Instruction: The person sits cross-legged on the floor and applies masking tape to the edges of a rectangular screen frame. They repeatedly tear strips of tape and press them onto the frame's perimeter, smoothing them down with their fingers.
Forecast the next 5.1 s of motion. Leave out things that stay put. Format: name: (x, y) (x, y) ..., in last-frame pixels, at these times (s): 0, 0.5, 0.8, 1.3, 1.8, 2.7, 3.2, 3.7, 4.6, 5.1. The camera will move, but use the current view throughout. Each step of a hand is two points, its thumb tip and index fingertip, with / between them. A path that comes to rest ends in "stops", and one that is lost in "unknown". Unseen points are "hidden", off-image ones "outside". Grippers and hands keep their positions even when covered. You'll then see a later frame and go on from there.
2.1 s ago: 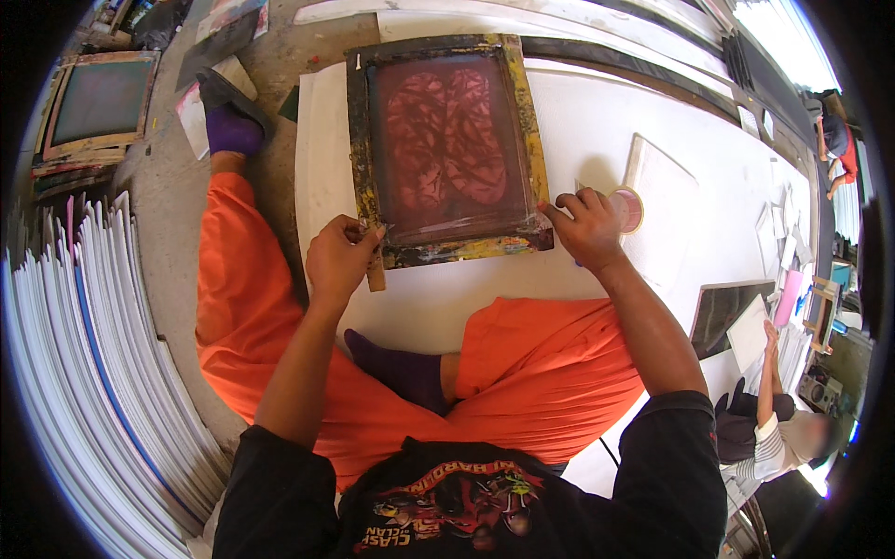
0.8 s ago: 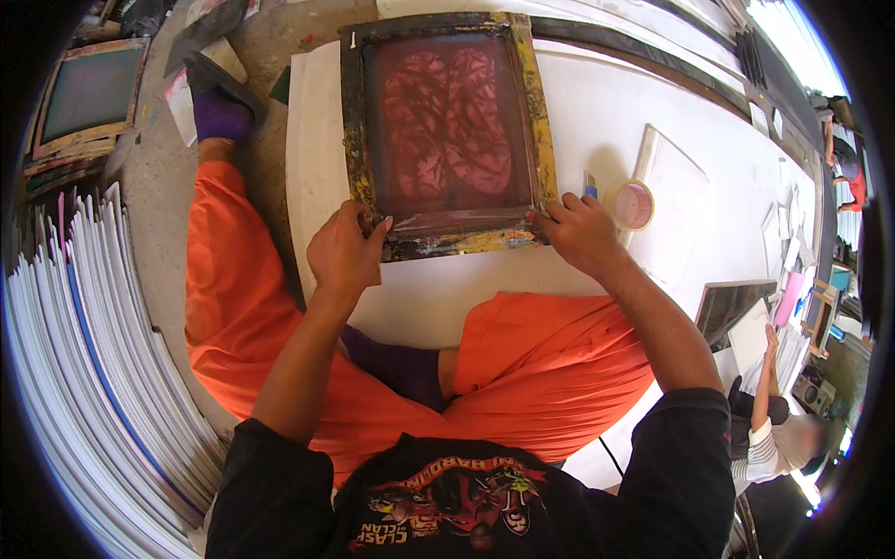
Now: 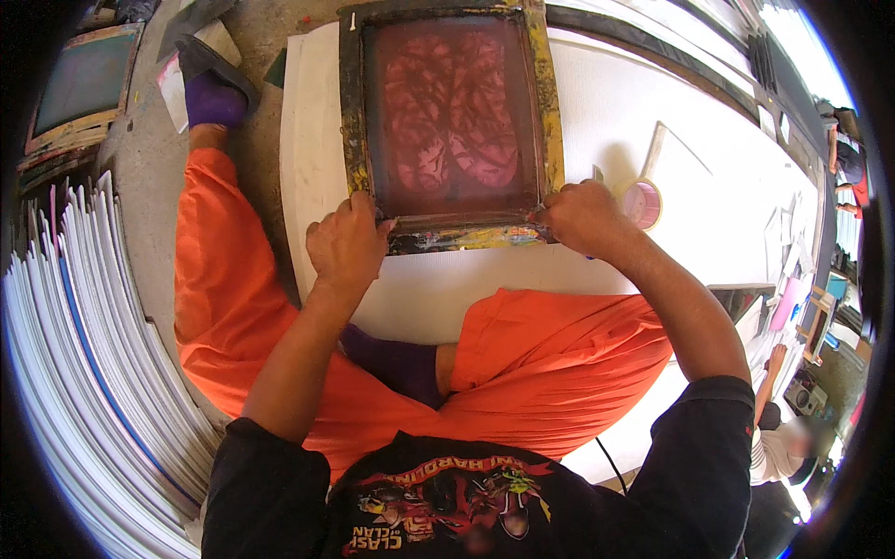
short strip of clear tape: (463, 219) (463, 219) (463, 223) (461, 234) (460, 236) (457, 234) (450, 237) (455, 251) stops
left hand: (389, 225)/(361, 212) (389, 228)/(362, 210) (390, 232)/(366, 214) (388, 235)/(362, 204) (401, 235)/(363, 199) (435, 268)/(429, 241) (435, 264)/(434, 233) (408, 263)/(412, 238) (411, 258)/(426, 227) (417, 251)/(430, 220)
right hand: (559, 224)/(559, 222) (557, 222)/(563, 220) (555, 219)/(559, 215) (559, 232)/(560, 219) (551, 248)/(547, 218) (495, 254)/(488, 231) (477, 254)/(466, 236) (489, 250)/(485, 239) (487, 276)/(488, 220) (553, 231)/(579, 206)

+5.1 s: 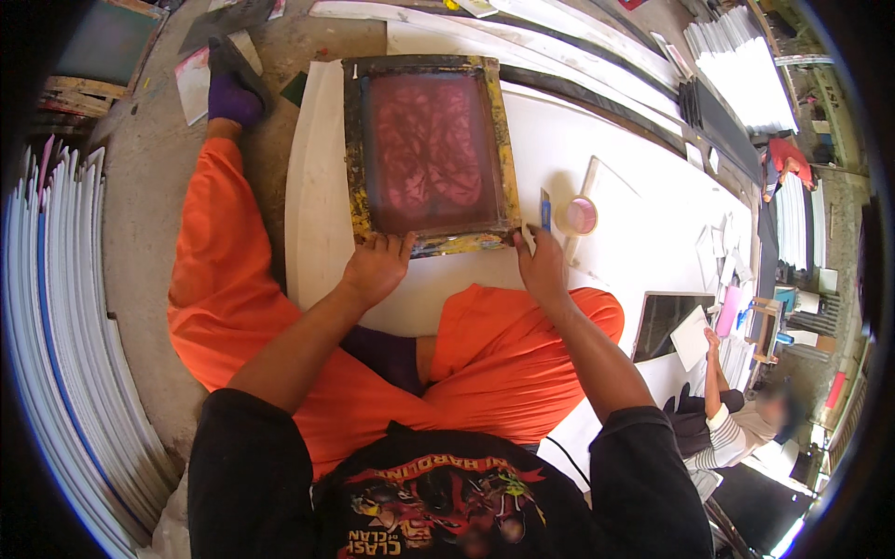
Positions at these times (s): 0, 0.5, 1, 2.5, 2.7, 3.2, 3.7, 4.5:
left hand: (395, 258)/(408, 231) (398, 260)/(398, 242) (348, 277)/(376, 239) (354, 269)/(373, 238) (351, 257)/(369, 225) (350, 253)/(369, 227) stops
right hand: (509, 239)/(529, 222) (497, 222)/(516, 225) (437, 264)/(455, 230) (388, 269)/(383, 253) (387, 271)/(386, 243) (384, 263)/(383, 250) (384, 258)/(389, 244) (387, 259)/(387, 243)

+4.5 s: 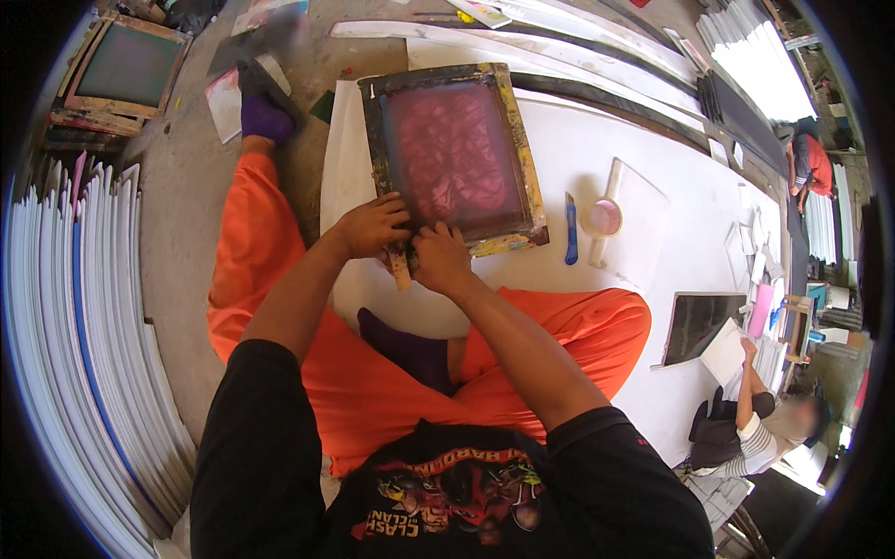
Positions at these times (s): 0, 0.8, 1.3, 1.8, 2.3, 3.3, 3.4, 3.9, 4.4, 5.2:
wooden screen printing frame with red mesh: (450, 159) (450, 159) (450, 159) (450, 159) (457, 165) (476, 21) (493, 62) (475, 156) (459, 156) (465, 160)
left hand: (382, 255)/(405, 235) (384, 255)/(405, 232) (387, 263)/(412, 238) (389, 264)/(411, 236) (392, 245)/(408, 213) (402, 60)/(396, 55) (445, 123)/(427, 107) (495, 255)/(486, 216) (355, 174)/(332, 165) (405, 236)/(387, 201)
right hand: (419, 265)/(419, 250) (419, 262)/(419, 256) (420, 267)/(416, 254) (425, 266)/(420, 252) (489, 219)/(507, 231) (565, 145)/(534, 142) (585, 126)/(543, 124) (532, 183)/(547, 177) (524, 190)/(532, 183) (518, 258)/(534, 232)

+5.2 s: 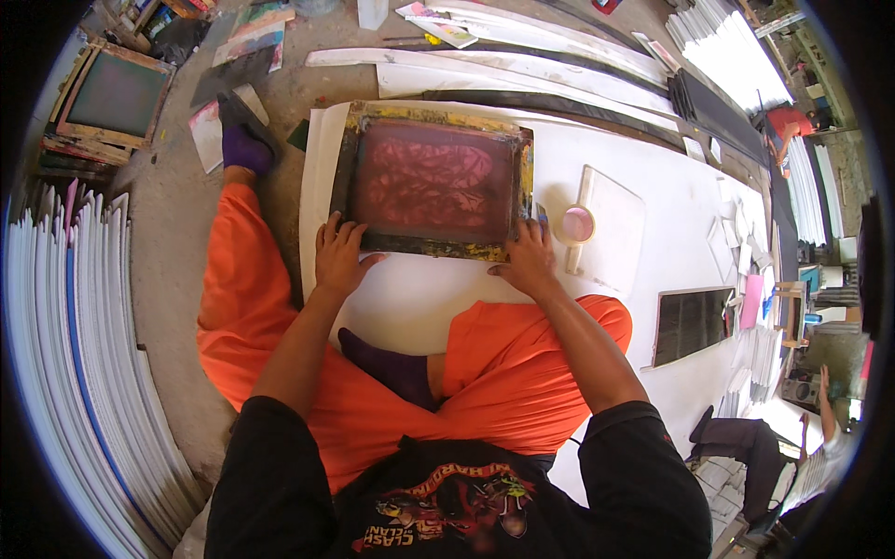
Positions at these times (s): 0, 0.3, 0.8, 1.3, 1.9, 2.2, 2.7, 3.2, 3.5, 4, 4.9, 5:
roll of clear tape: (576, 224) (576, 224) (576, 224) (576, 224) (576, 224) (576, 224) (576, 224) (576, 224) (576, 224) (576, 224) (557, 207) (541, 205)
left hand: (382, 257)/(362, 224) (380, 256)/(365, 227) (381, 259)/(368, 231) (378, 266)/(368, 240) (381, 263)/(369, 238) (384, 260)/(369, 236) (388, 261)/(368, 237) (373, 145)/(339, 135) (365, 144)/(340, 146) (360, 140)/(336, 147) (407, 167)/(393, 158) (430, 167)/(421, 158)
right hand: (494, 271)/(508, 245) (495, 269)/(502, 247) (494, 222)/(516, 192) (485, 171)/(511, 151) (492, 219)/(516, 193) (483, 251)/(511, 238) (496, 276)/(509, 254) (499, 273)/(502, 258) (498, 274)/(502, 260) (495, 274)/(501, 260) (559, 229)/(566, 217) (548, 233)/(555, 219)

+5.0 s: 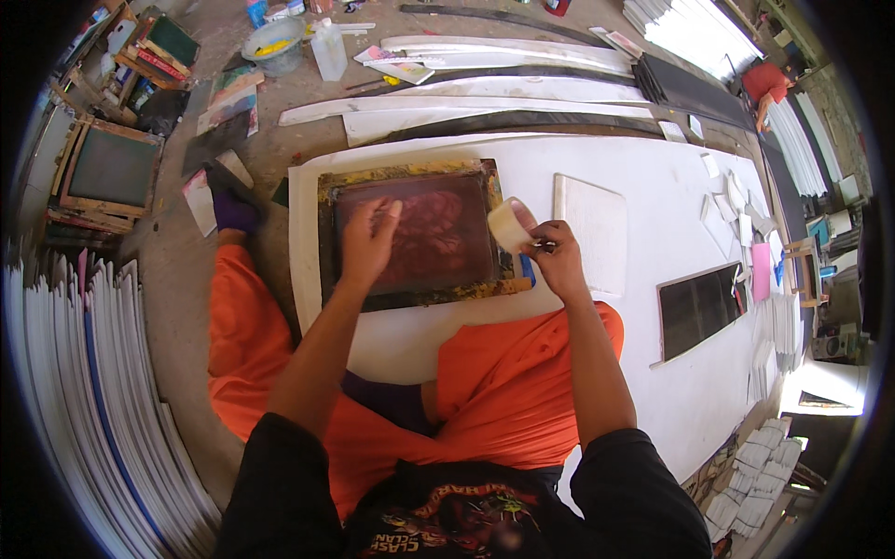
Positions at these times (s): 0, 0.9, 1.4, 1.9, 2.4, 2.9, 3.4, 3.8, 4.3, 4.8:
roll of clear tape: (512, 224) (460, 247) (458, 251) (456, 270) (474, 276) (512, 254) (532, 257) (531, 259) (528, 263) (522, 252)
left hand: (396, 208)/(389, 200) (426, 217)/(444, 218) (434, 231)/(433, 231) (434, 244)/(431, 247) (404, 246)/(400, 251) (364, 232)/(363, 240) (328, 251)/(327, 261) (328, 269)/(327, 278) stops
right hand: (524, 249)/(530, 235) (483, 276)/(484, 258) (480, 278)/(482, 259) (476, 281)/(477, 261) (478, 296)/(474, 255) (516, 267)/(501, 236) (532, 274)/(524, 240) (530, 280)/(526, 247) (523, 281)/(518, 246) (522, 260)/(495, 223)

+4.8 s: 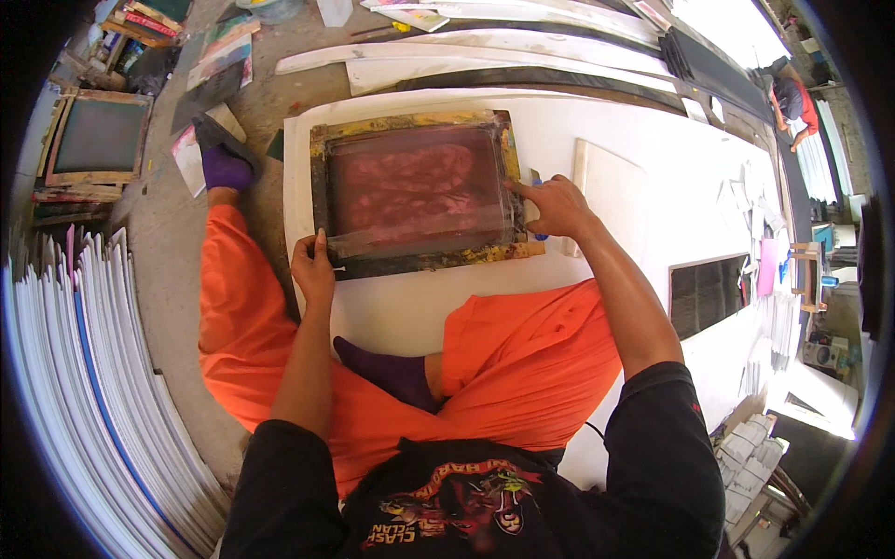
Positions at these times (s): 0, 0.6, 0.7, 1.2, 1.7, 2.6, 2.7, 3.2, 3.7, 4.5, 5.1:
roll of clear tape: (536, 217) (544, 224) (544, 224) (544, 224) (544, 224) (552, 228) (554, 228) (551, 240) stops
blue utility knife: (536, 182) (543, 190) (541, 191) (525, 190) (528, 202) (568, 218) (573, 220) (537, 241) (529, 235) (524, 244) (573, 184)
right hand: (536, 226)/(508, 184) (533, 216)/(537, 192) (537, 198)/(547, 190) (530, 192)/(541, 186) (535, 203)/(543, 197) (549, 228)/(565, 215) (554, 225)/(568, 206) (541, 244)/(542, 221) (534, 238)/(533, 221) (533, 248)/(536, 243) (571, 193)/(574, 170)

